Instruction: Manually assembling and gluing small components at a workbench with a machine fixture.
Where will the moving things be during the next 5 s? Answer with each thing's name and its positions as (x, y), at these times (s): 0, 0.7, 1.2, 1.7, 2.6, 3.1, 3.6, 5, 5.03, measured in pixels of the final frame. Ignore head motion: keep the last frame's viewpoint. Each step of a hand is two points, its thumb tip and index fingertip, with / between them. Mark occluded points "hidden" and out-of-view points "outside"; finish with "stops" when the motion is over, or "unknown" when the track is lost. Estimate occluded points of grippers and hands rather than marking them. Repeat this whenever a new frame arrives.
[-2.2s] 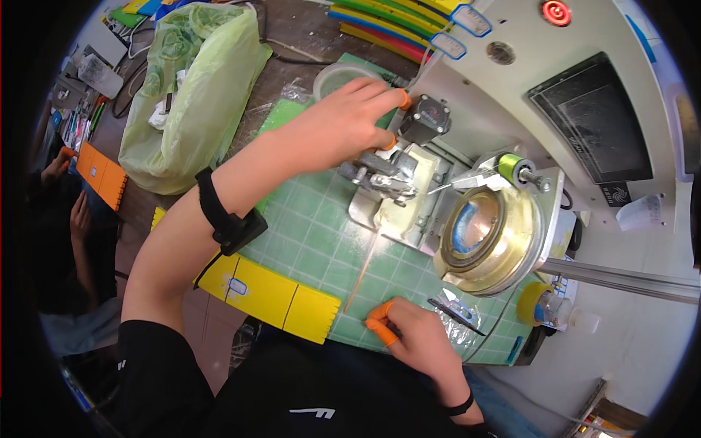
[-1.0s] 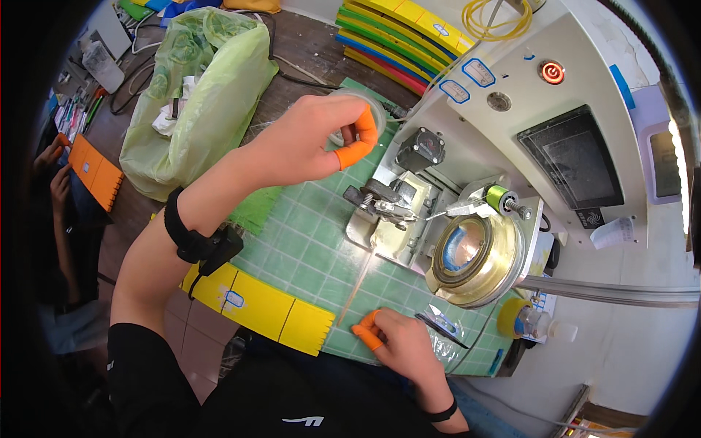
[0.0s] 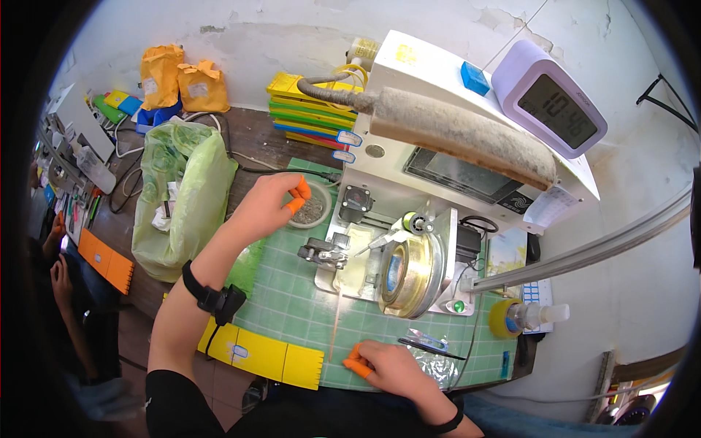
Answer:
small thin metal pin: hidden hidden hidden (344, 381) (295, 363) (267, 350) (261, 353) hidden hidden
left hand: (297, 206)/(302, 196) (287, 353)/(294, 340) (339, 432)/(326, 414) (341, 404)/(324, 355) (243, 347)/(224, 312) (251, 353)/(238, 325) (242, 357)/(226, 335) (336, 257)/(339, 250) (337, 256)/(340, 250)
right hand: (349, 365)/(361, 362) (359, 390)/(356, 373) (335, 424)/(338, 386) (342, 389)/(348, 374) (443, 350)/(438, 295) (452, 376)/(446, 331) (391, 354)/(387, 304) (359, 288)/(351, 267) (359, 286)/(352, 265)

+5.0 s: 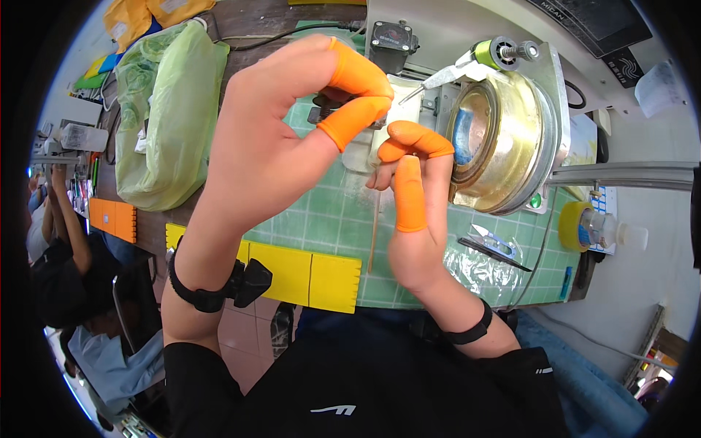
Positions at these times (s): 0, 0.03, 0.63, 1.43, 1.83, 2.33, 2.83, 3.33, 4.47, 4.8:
small thin metal pin: hidden hidden (392, 110) (375, 102) (381, 102) (388, 103) (393, 103) (394, 103) hidden hidden
left hand: (365, 111)/(368, 99) (367, 111)/(370, 99) (359, 107)/(369, 89) (352, 108)/(374, 82) (371, 128)/(379, 111) (366, 125)/(362, 111) (355, 128)/(333, 126) (349, 134)/(340, 125) (427, 338)/(443, 313) (484, 348)/(483, 336)
right hand: (407, 163)/(392, 131) (407, 159)/(392, 127) (405, 121)/(399, 105) (393, 118)/(403, 106) (398, 113)/(411, 104) (400, 109)/(409, 95) (410, 116)/(408, 98) (432, 114)/(404, 94) (496, 276)/(499, 217) (487, 378)/(522, 278)

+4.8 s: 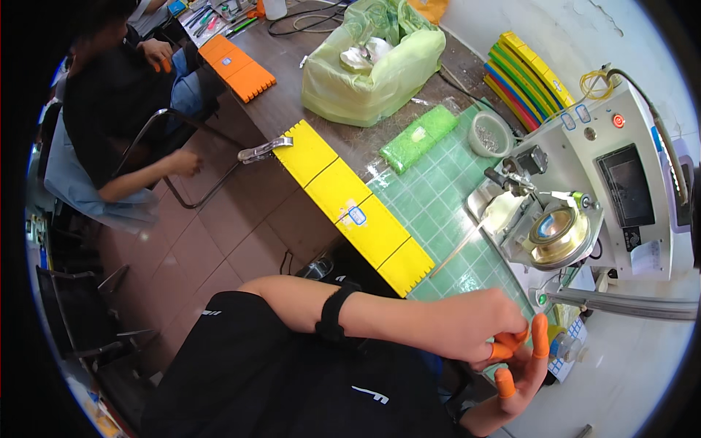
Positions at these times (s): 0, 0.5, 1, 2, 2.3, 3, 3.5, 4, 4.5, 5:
left hand: (502, 352)/(505, 343) (482, 294)/(488, 288) (486, 273)/(502, 270) (518, 272)/(520, 278) (520, 273)/(519, 280) (548, 336)/(562, 320) (547, 318)/(560, 307) (500, 176)/(516, 160) (558, 193)/(569, 190) (499, 160)/(518, 161)
right hand: (499, 375)/(541, 314) (624, 330)/(638, 324) (670, 318)/(672, 327) (661, 328)/(661, 330) (657, 333)/(657, 331) (512, 330)/(520, 322) (511, 391)/(546, 352) (567, 282)/(572, 280) (552, 241)/(557, 233) (565, 268)/(569, 267)

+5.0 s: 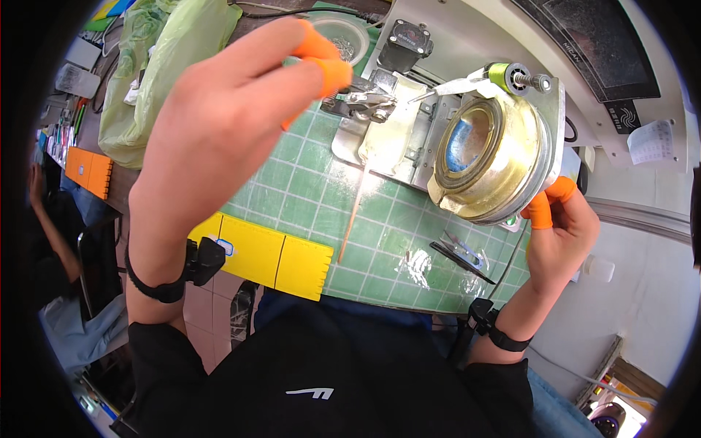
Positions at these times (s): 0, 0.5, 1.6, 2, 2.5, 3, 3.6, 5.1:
left hand: (304, 98)/(335, 80) (281, 119)/(308, 98) (271, 100)/(285, 80) (328, 35)/(344, 43) outside/(379, 33) (570, 46)/(532, 71) (369, 104)/(375, 98) (357, 232)/(369, 220)
right hand: (524, 185)/(530, 179) (514, 186)/(523, 180) (539, 224)/(546, 223) (578, 323)/(581, 286) (353, 154)/(388, 116) (411, 106)/(406, 95) (408, 113)/(401, 101) (364, 246)/(363, 233)

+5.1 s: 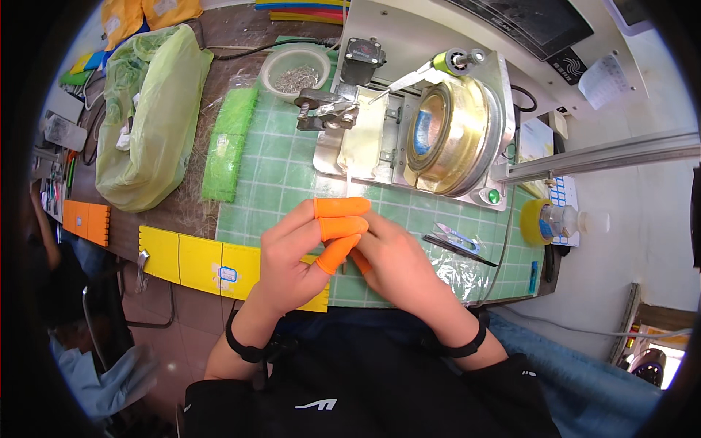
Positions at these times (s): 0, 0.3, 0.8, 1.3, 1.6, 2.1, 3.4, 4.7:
wooden swab stick: (347, 214) (360, 189) (406, 197) (371, 195) (362, 219) stops
left hand: (349, 235)/(357, 221) (336, 227)/(342, 215) (337, 228)/(343, 218) (342, 228)/(344, 214) (349, 225)/(351, 214) (367, 207)/(368, 200) (232, 81)/(253, 58) (237, 84)/(255, 61)
right hand: (361, 253)/(357, 240) (367, 219)/(359, 186) (404, 267)/(406, 233) (369, 262)/(375, 211) (425, 256)/(433, 218) (500, 217)/(508, 192) (530, 437)/(523, 417) (633, 306)/(645, 291)

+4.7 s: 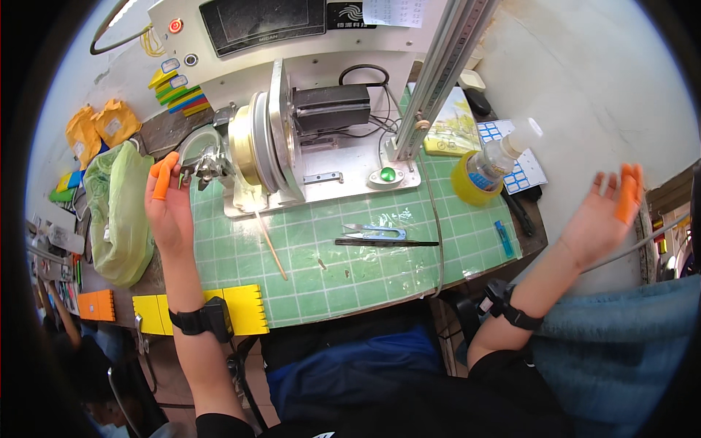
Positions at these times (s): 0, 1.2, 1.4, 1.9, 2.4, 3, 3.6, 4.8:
left hand: (164, 172)/(171, 153) (178, 169)/(183, 154) (178, 169)/(183, 155) (182, 163)/(189, 150) (187, 159)/(194, 150) (187, 159)/(195, 149) (187, 151)/(196, 141) (181, 170)/(187, 157)
right hand: (635, 203)/(641, 176) (499, 147)/(509, 128) (500, 147)/(507, 128) (503, 146)/(509, 127) (508, 145)/(514, 127) (507, 146)/(515, 126) (510, 138)/(516, 120) (557, 152)/(569, 133)

